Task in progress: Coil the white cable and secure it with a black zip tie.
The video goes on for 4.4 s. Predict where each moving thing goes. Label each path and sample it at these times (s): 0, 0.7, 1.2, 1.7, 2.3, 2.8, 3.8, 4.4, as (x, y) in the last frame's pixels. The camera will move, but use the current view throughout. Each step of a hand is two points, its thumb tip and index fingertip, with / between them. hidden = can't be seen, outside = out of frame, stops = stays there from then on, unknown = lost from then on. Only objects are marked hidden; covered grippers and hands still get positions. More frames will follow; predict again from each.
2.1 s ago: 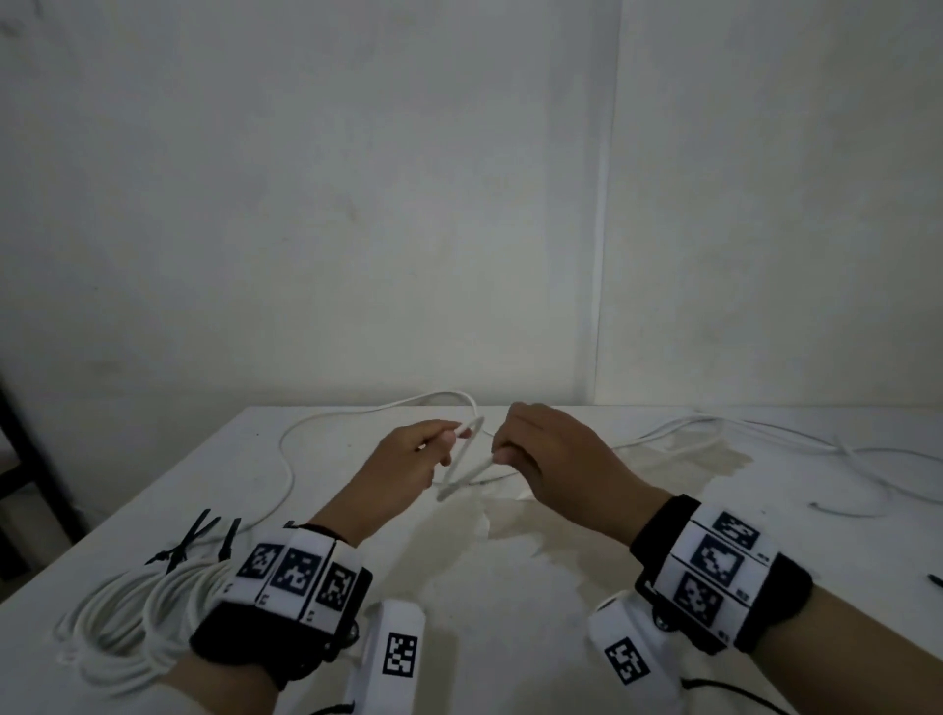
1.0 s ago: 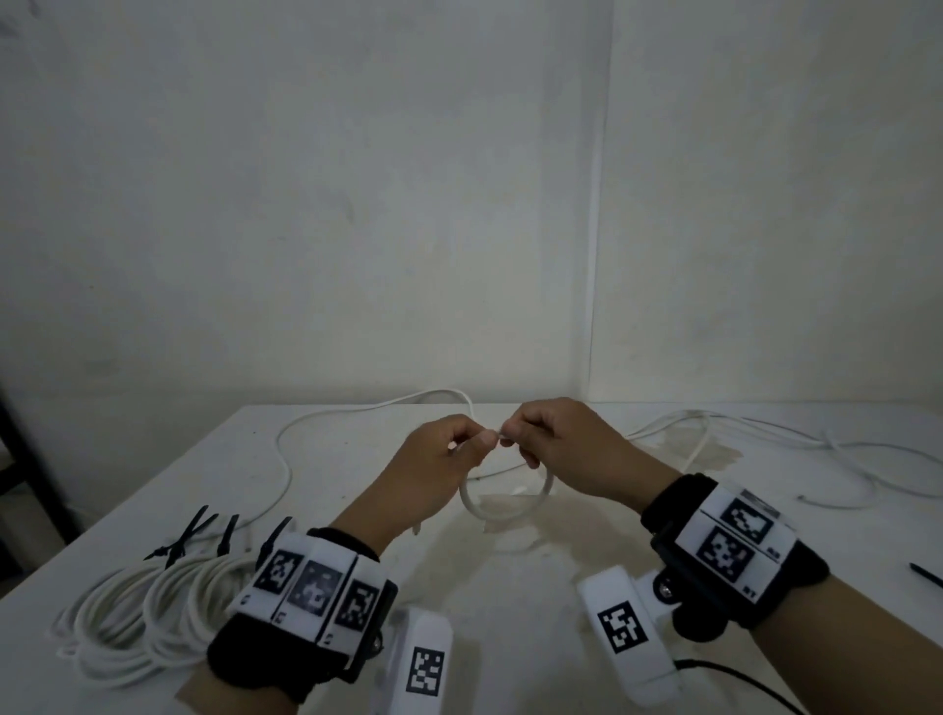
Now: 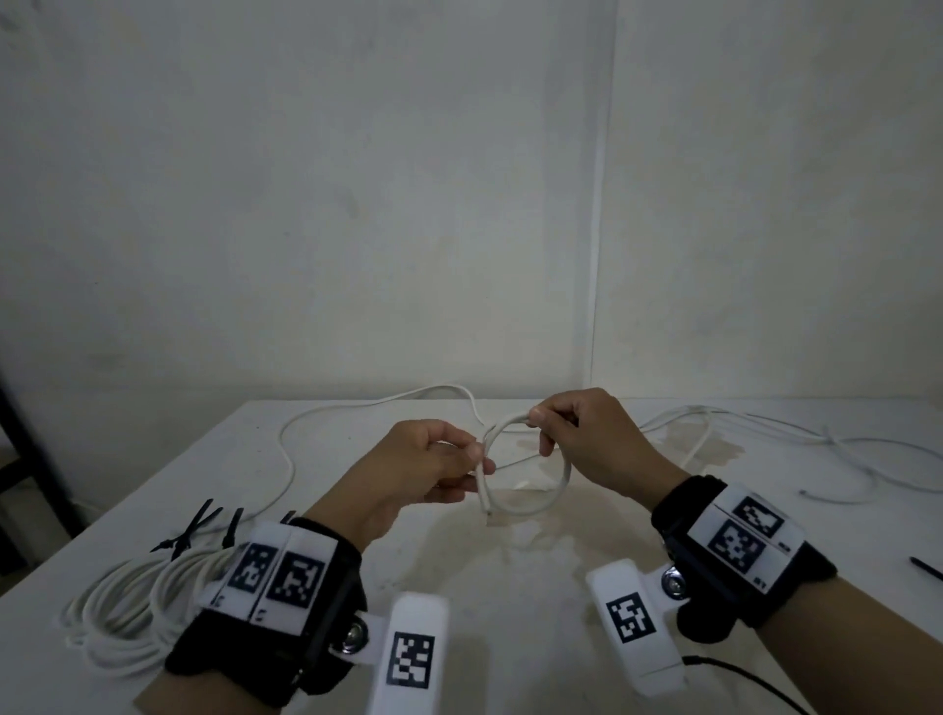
white cable: (525, 464) (511, 469) (517, 467) (532, 469) (532, 460) (491, 439) (419, 428) (482, 481)
left hand: (484, 445)/(484, 445) (495, 439)/(479, 447) (488, 440)/(477, 441) (507, 429)/(481, 462) (487, 433)/(506, 465) (444, 403)/(458, 430) (395, 396)/(407, 420) (469, 425)/(480, 462)
right hand: (533, 404)/(543, 449) (529, 403)/(523, 435) (535, 402)/(532, 434) (538, 402)/(547, 437) (540, 399)/(551, 428) (562, 403)/(555, 415) (482, 473)/(475, 476) (471, 431)/(482, 429)

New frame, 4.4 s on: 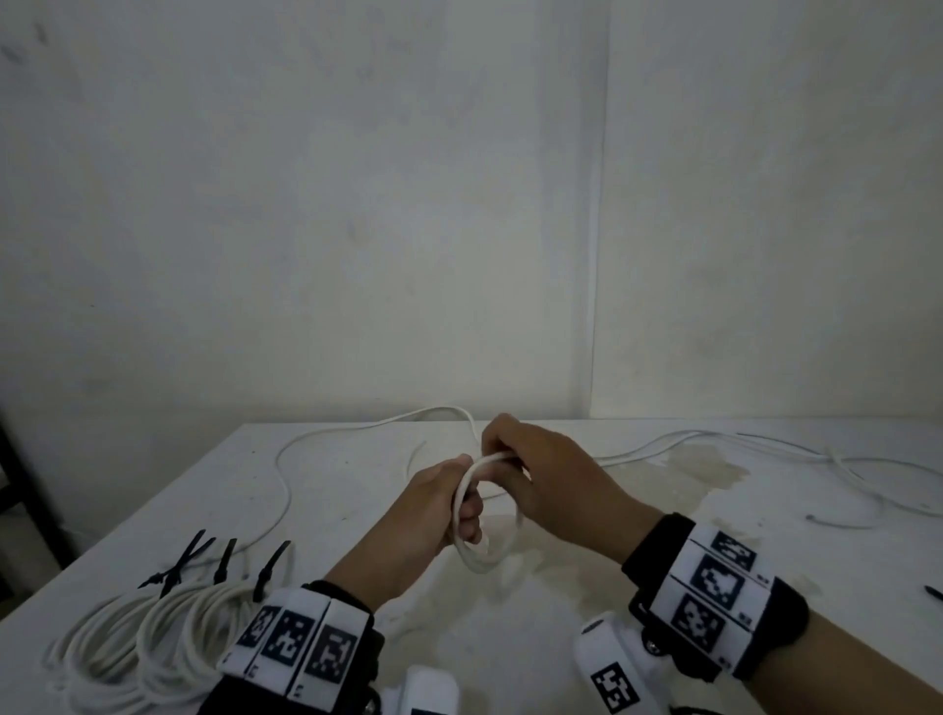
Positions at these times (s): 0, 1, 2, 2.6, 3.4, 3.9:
white cable: (483, 513) (516, 517) (384, 440) (380, 437) (523, 541) (534, 531)
left hand: (469, 454)/(482, 493) (489, 449)/(485, 491) (329, 397)/(339, 428) (339, 395)/(354, 423) (504, 476)/(495, 510) (508, 452)/(509, 506)
right hand: (472, 461)/(483, 459) (502, 434)/(504, 469) (573, 456)/(549, 423) (485, 546)/(484, 551) (510, 476)/(506, 475) (533, 439)/(526, 450)

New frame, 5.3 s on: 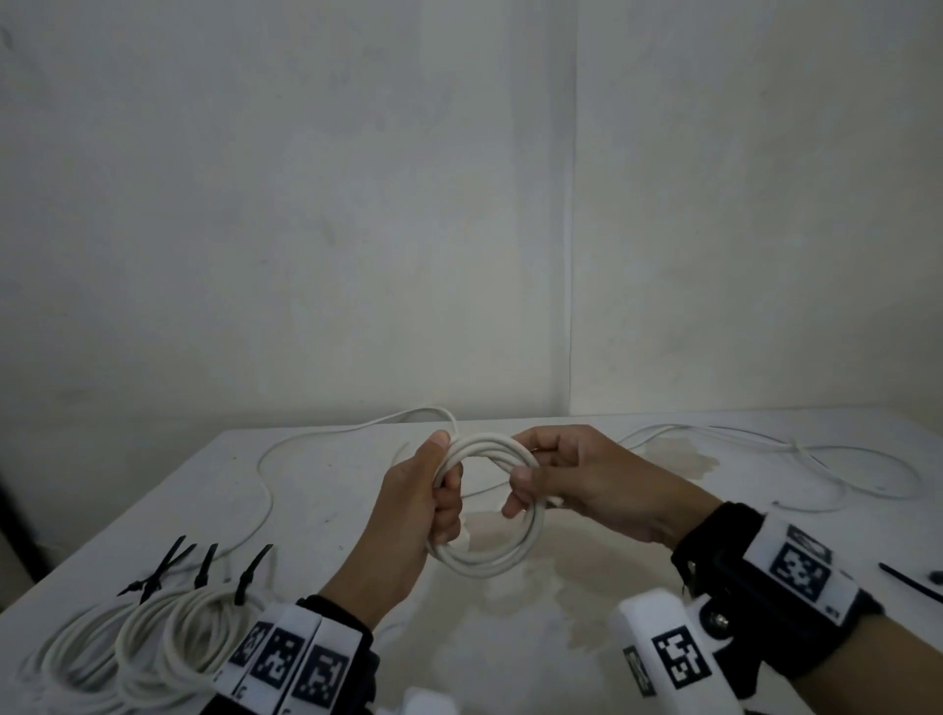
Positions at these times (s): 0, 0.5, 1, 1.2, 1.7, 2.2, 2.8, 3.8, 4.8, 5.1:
white cable: (488, 506) (497, 490) (495, 491) (502, 499) (506, 526) (556, 543) (657, 532) (732, 548) (640, 517) (566, 507)
black zip tie: (915, 585) (915, 585) (915, 585) (915, 585) (915, 585) (915, 585) (915, 585) (942, 596) (722, 507) (605, 539)
left hand: (444, 428)/(451, 480) (440, 435)/(468, 479) (438, 431)/(462, 474) (449, 460)/(480, 488) (479, 441)/(479, 494) (523, 463)/(534, 521) (623, 454)/(644, 504) (697, 478)/(711, 519) (602, 460)/(617, 497) (527, 457)/(545, 491)
right hand: (502, 482)/(491, 466) (524, 417)/(493, 433) (512, 430)/(493, 449) (519, 425)/(506, 458) (507, 436)/(491, 471) (542, 453)/(545, 490) (666, 458)/(635, 468) outside (711, 501)/(715, 500) (595, 512)/(598, 501)

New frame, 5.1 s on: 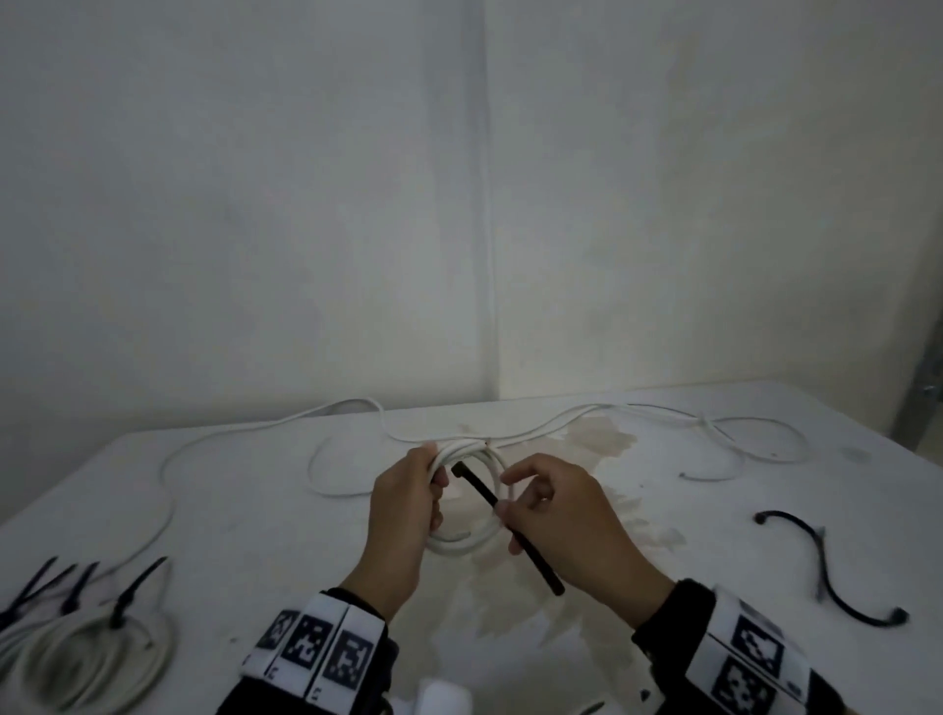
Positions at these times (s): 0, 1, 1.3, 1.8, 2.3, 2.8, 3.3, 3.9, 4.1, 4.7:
white cable: (469, 495) (409, 508) (417, 516) (427, 524) (429, 524) (427, 524) (432, 525) (432, 536) (425, 524) (421, 527)
black zip tie: (508, 525) (391, 471) (403, 465) (415, 474) (417, 474) (416, 469) (418, 469) (424, 475) (409, 452) (401, 466)
left hand: (431, 447)/(446, 481) (379, 451)/(404, 464) (377, 443)/(407, 475) (390, 438)/(409, 483) (391, 440)/(422, 469) (393, 445)/(427, 463) (395, 446)/(433, 458) (411, 451)/(440, 469) (399, 443)/(429, 450) (389, 454)/(421, 464)
right hand: (496, 499)/(497, 488) (390, 510)/(363, 523) (406, 477)/(405, 496) (415, 470)/(429, 507) (415, 471)/(425, 507) (422, 468)/(433, 503) (425, 469)/(435, 501) (421, 447)/(428, 488) (412, 465)/(411, 486) (452, 433)/(446, 450)

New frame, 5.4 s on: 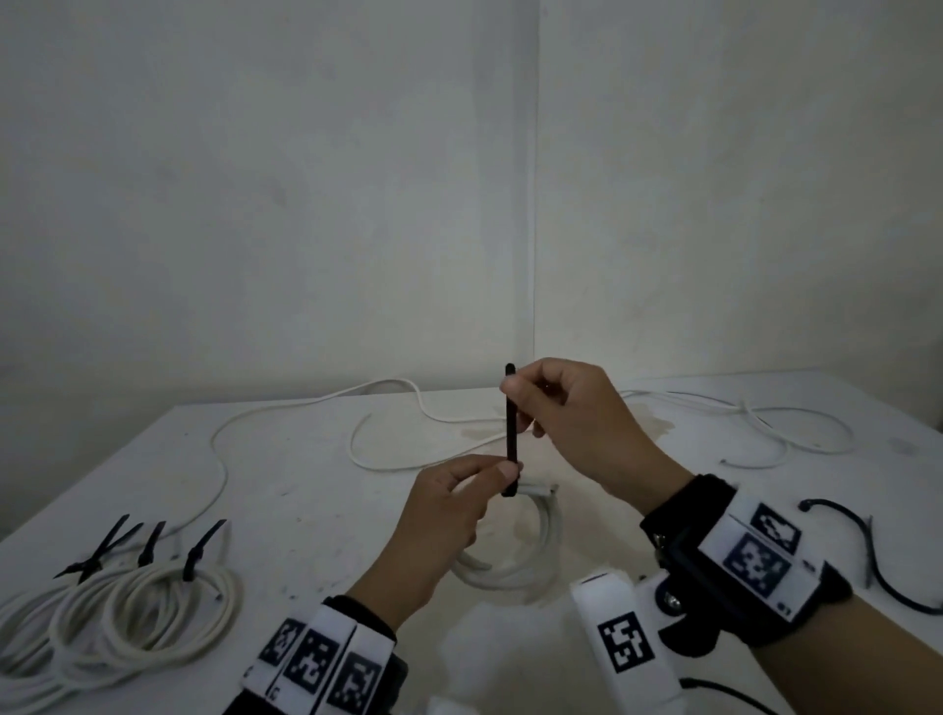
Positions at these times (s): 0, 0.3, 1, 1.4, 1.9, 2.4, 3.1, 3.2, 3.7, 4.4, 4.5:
white cable: (505, 534) (513, 520) (506, 535) (467, 518) (384, 532) (301, 559) (197, 599) (193, 608) (193, 589) stops
black zip tie: (511, 431) (511, 415) (507, 419) (467, 435) (418, 455) (342, 478) (235, 536) (229, 547) (231, 542) stops
left hand: (505, 458)/(525, 469) (509, 434)/(519, 473) (503, 442)/(516, 477) (446, 434)/(455, 472) (363, 487)/(381, 508) (294, 511)/(314, 514) (188, 550)/(182, 586) (184, 561)/(176, 594) (262, 507)/(246, 489) (395, 475)/(393, 452) (393, 482)/(399, 458)
right hand: (498, 382)/(500, 399) (493, 409)/(507, 430) (491, 404)/(501, 429) (471, 425)/(464, 469) (418, 456)/(409, 491) (345, 480)/(321, 499) (336, 520)/(357, 488) (343, 518)/(365, 486) (389, 507)/(411, 477) (461, 466)/(449, 433) (457, 471)/(450, 444)

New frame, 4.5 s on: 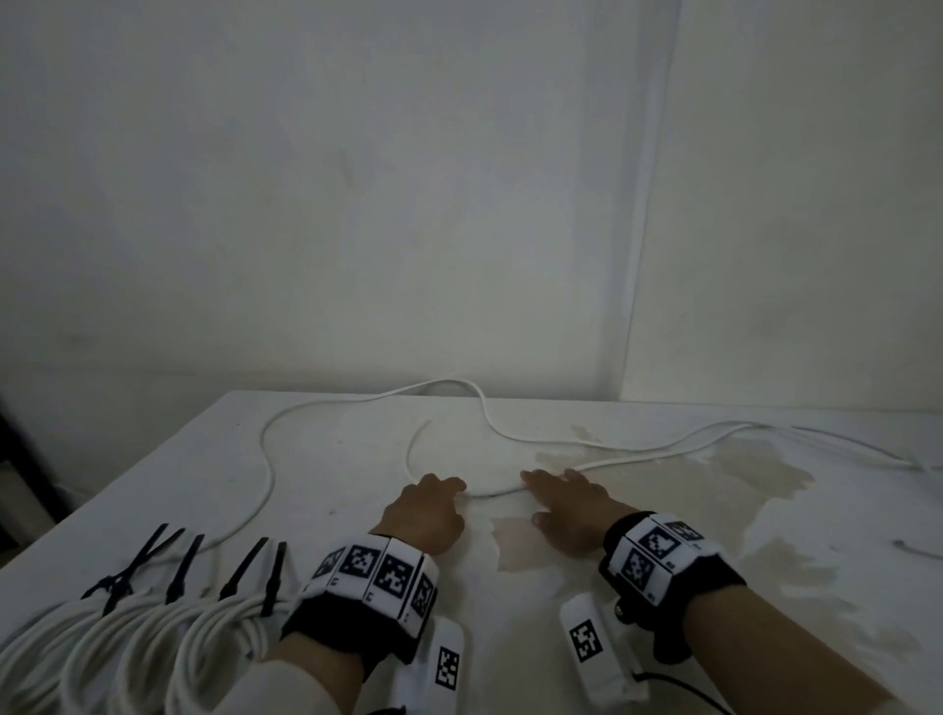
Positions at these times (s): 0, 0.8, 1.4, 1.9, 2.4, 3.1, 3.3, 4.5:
white cable: (656, 457) (598, 448) (614, 439) (609, 420) (546, 517) (502, 490) (490, 510) (477, 499)
left hand: (455, 515)/(462, 483) (458, 454)/(450, 490) (406, 436)/(421, 470) (393, 476)/(424, 488) (426, 441)/(453, 454) (480, 493)/(495, 544) (474, 490)/(499, 539) (443, 460)/(472, 511)
right hand: (531, 508)/(521, 471) (633, 453)/(638, 472) (689, 468)/(684, 472) (673, 450)/(660, 456) (612, 570)/(588, 550) (498, 503)/(498, 490) (492, 488)/(479, 493) (496, 454)/(481, 479)

